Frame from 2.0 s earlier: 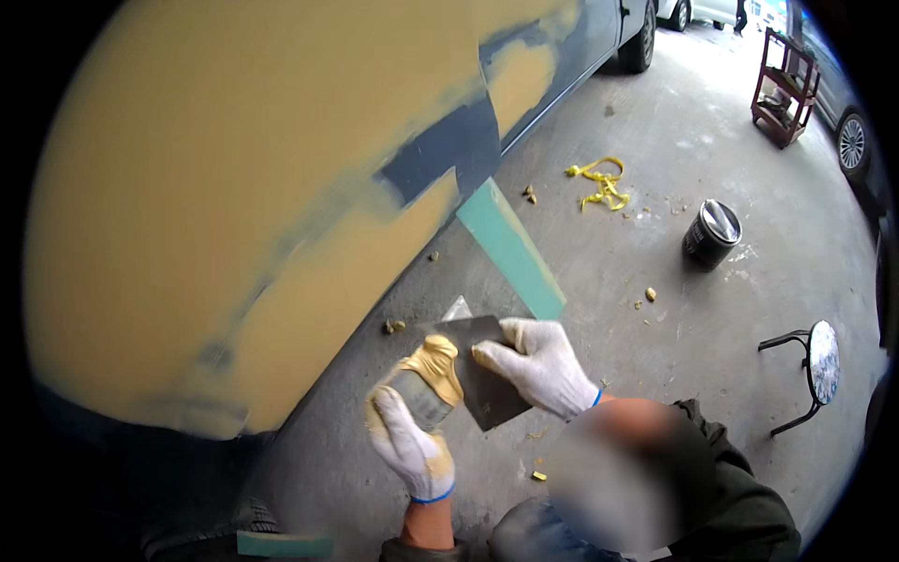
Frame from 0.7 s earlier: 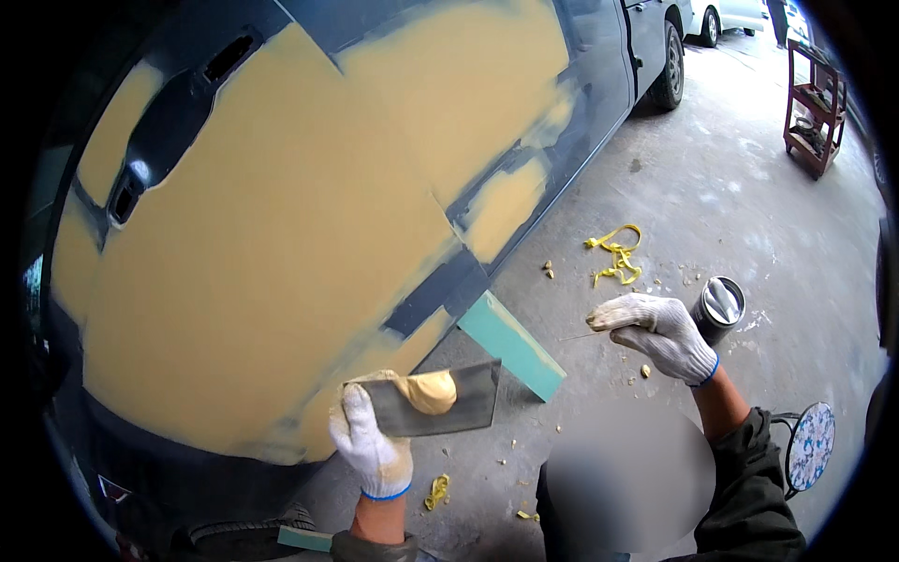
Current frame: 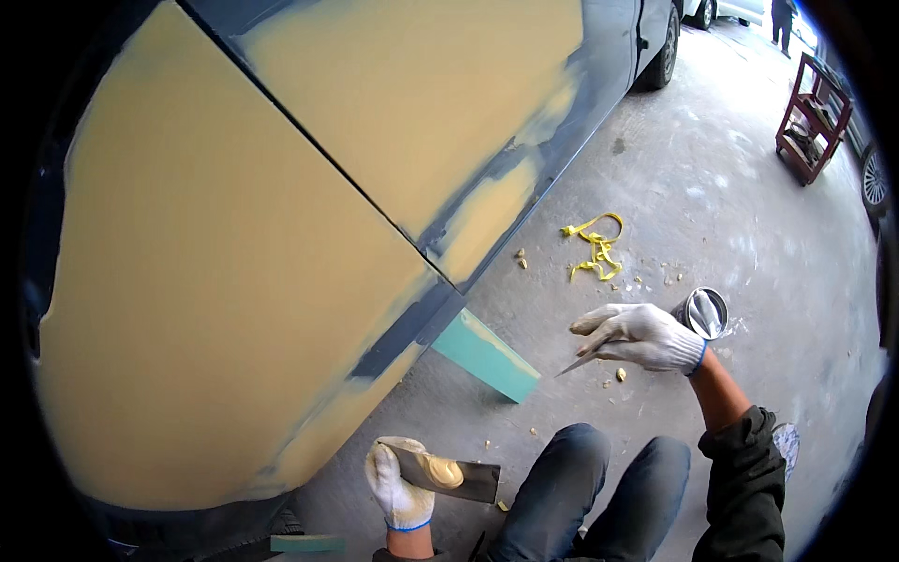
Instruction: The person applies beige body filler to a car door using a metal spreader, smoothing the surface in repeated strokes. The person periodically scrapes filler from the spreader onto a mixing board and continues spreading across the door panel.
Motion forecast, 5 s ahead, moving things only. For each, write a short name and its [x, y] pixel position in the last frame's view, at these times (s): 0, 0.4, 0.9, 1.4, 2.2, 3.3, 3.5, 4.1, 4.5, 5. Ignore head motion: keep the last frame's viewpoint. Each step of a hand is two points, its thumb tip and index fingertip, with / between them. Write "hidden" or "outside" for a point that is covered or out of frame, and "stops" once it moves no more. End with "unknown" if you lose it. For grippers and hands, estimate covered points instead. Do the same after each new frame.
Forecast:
square metal spreader: [579, 362] [554, 341] [476, 328] [467, 324] [520, 373] [665, 558] [585, 466] [684, 243] [564, 346] [556, 157]
metal mixing board with beige filler: [441, 472] [456, 484] outside outside [639, 560] outside [609, 560] [568, 332] [449, 357] [420, 459]
dark blue front car door: [225, 281] [225, 281] [187, 316] [193, 320] [201, 359] hidden [173, 555] stops
left hand: [370, 451]/[400, 446] [380, 477]/[400, 465] outside outside outside outside outside [514, 390]/[498, 362] [391, 413]/[395, 389] [418, 481]/[374, 483]
right hand: [603, 356]/[585, 348] [573, 325]/[558, 325] [486, 317]/[470, 318] [480, 313]/[462, 312] [530, 359]/[513, 362] outside [588, 448]/[579, 447] [699, 304]/[703, 288] [599, 344]/[570, 335] [566, 178]/[562, 154]

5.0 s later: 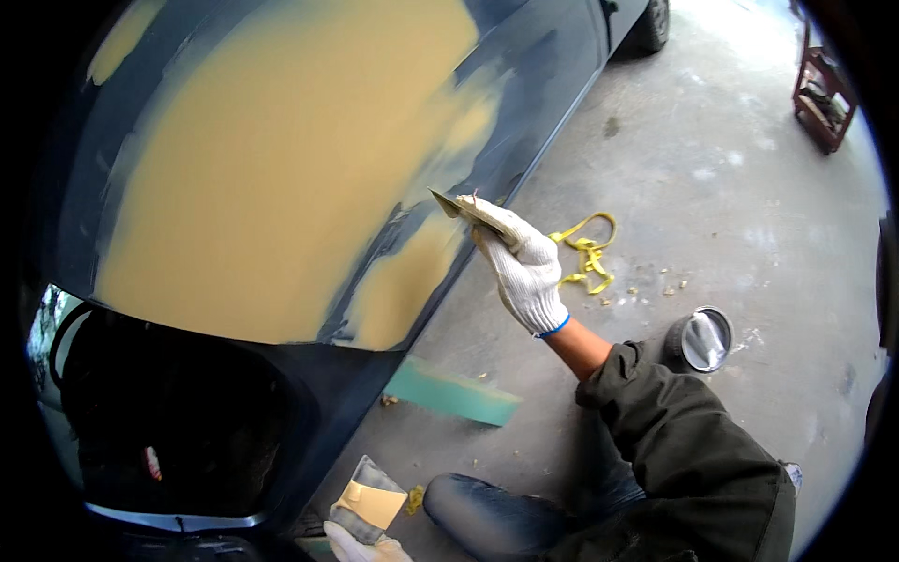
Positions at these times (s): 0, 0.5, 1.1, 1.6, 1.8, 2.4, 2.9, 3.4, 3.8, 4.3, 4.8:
square metal spreader: [461, 211] [346, 300] [344, 289] [369, 221] [394, 230] [423, 151] [450, 114] [467, 109] [467, 298] [561, 262] [483, 71]
metal mixing board with beige filler: [368, 502] [364, 506] [361, 507] [365, 496] [363, 490] [368, 471] [373, 450] [380, 446] [453, 386] [381, 399] [342, 449]
left hand: [360, 521]/[333, 516] [353, 518]/[332, 514] [349, 519]/[337, 515] [362, 511]/[333, 508] [355, 505]/[332, 501] [355, 489]/[337, 484] [351, 470]/[339, 469] [364, 462]/[345, 457] [382, 385]/[402, 378] [316, 420]/[334, 401] [293, 466]/[297, 440]
right hand: [479, 235]/[468, 205] [359, 342]/[329, 347] [355, 328]/[324, 337] [373, 262]/[337, 267] [399, 263]/[368, 271] [418, 200]/[393, 193] [445, 159]/[422, 149] [470, 147]/[443, 139] [498, 302]/[464, 276] [563, 259]/[559, 260] [492, 97]/[496, 75]

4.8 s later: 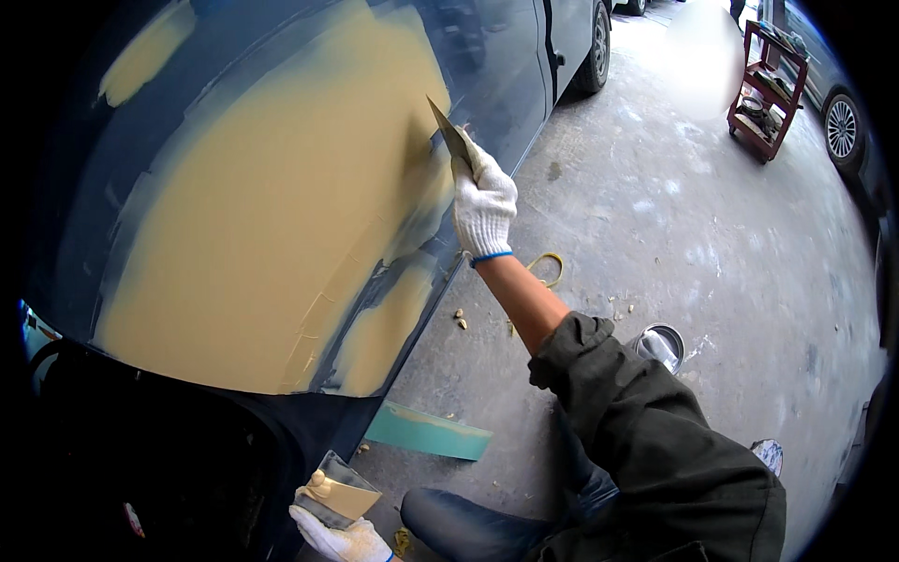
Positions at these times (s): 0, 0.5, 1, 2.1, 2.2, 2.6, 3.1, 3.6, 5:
square metal spreader: [451, 136] [473, 132] [429, 145] [284, 376] [280, 388] [321, 414] [402, 396] [459, 274] [260, 441]
metal mixing board with beige filler: [337, 493] [330, 515] [341, 512] [330, 552] [330, 554] outside [378, 480] [331, 500] outside
left hand: [293, 514]/[290, 489] [320, 526]/[293, 517] [307, 530]/[295, 518] outside/[296, 548] outside/[300, 549] outside/[298, 560] [313, 482]/[335, 470] [289, 521]/[282, 503] outside/[314, 560]
right hand: [458, 160]/[462, 139] [476, 148]/[473, 131] [432, 179]/[437, 146] [315, 394]/[297, 367] [310, 407]/[292, 378] [346, 443]/[329, 416] [409, 429]/[416, 440] [475, 281]/[470, 251] [297, 445]/[271, 432]

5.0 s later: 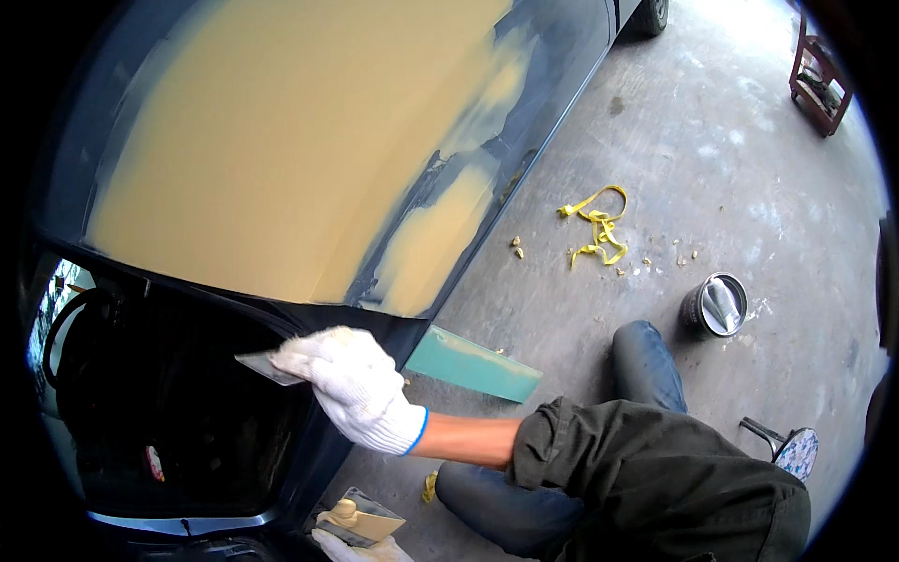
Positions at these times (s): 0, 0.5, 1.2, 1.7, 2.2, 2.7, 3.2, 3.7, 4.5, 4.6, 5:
square metal spreader: [275, 365] [459, 380] [516, 3] [386, 98] [290, 382] [483, 243] [491, 1] [410, 102] [299, 368] [314, 373] [466, 315]
metal mixing board with beige filler: [361, 518] [335, 478] [354, 468] [360, 473] [345, 523] [358, 476] [358, 468] [362, 477] [348, 532] [347, 532] [406, 458]
left hand: [315, 534]/[331, 509] [305, 493]/[288, 472] [310, 473]/[319, 452] [314, 483]/[328, 459] [311, 532]/[322, 513] [308, 485]/[325, 466] [311, 475]/[326, 456] [316, 482]/[332, 462] [310, 539]/[322, 519] [315, 534]/[319, 516] [330, 471]/[350, 450]
right hand: [320, 371]/[289, 354] [484, 394]/[473, 378] [533, 30]/[534, 12] [413, 122]/[404, 99] [332, 384]/[297, 366] [498, 260]/[491, 252] [509, 36]/[512, 12] [444, 143]/[437, 97] [343, 374]/[311, 354] [363, 375]/[336, 352] [482, 322]/[468, 300]

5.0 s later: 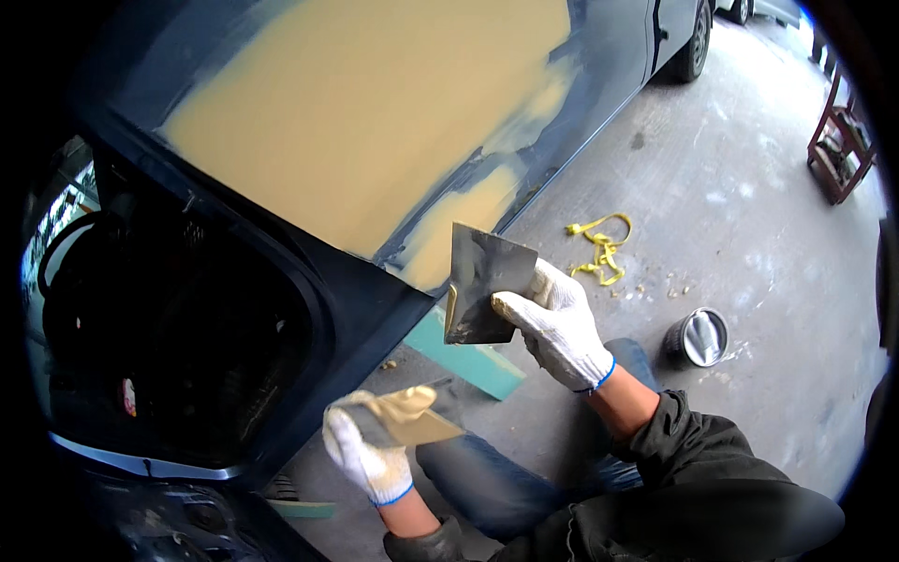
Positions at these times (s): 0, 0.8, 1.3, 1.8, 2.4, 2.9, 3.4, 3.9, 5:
square metal spreader: [487, 284] [551, 337] [571, 333] [585, 317] [478, 402] [255, 83] [220, 71] [340, 168] [338, 192]
metal mixing board with beige filler: [403, 413] [464, 393] [541, 405] [445, 384] [417, 361] [376, 411] [383, 406] [386, 409] [363, 398]
left hand: [328, 414]/[350, 399] [414, 411]/[426, 381] [479, 404]/[493, 391] [375, 406]/[394, 385] [360, 388]/[375, 371] [325, 435]/[344, 420] [334, 427]/[354, 416] [336, 430]/[354, 417] [308, 411]/[328, 395]
right hand: [501, 291]/[490, 273] [562, 322]/[553, 316] [591, 335]/[554, 292] [595, 313]/[585, 299] [523, 400]/[485, 392] [279, 112]/[220, 120] [236, 110]/[183, 121] [360, 211]/[313, 212] [415, 185]/[345, 184]

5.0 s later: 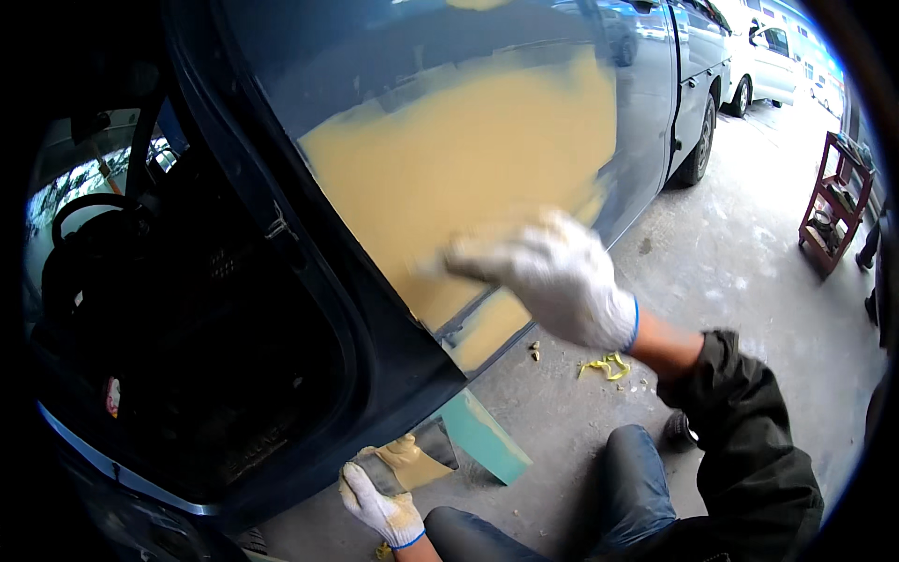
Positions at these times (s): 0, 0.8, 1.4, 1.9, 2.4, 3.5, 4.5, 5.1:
square metal spreader: [449, 264] [464, 285] [491, 443] [431, 322] [459, 413] [462, 165] [495, 233] [513, 397]
metal mixing board with beige filler: [405, 459] [414, 475] [445, 470] [429, 467] [441, 465] [432, 435] [431, 444] [482, 435]
left hand: [346, 464]/[365, 453] [354, 478]/[378, 467] [387, 456]/[409, 455] [368, 473]/[379, 459] [381, 459]/[397, 452] [376, 444]/[385, 436] [378, 448]/[388, 441] [424, 422]/[439, 424]
right hand: [513, 271]/[462, 259] [465, 324]/[435, 316] [520, 453]/[493, 447] [452, 332]/[448, 313] [479, 423]/[461, 407] [502, 177]/[461, 150] [499, 271]/[469, 260] [551, 407]/[520, 392]

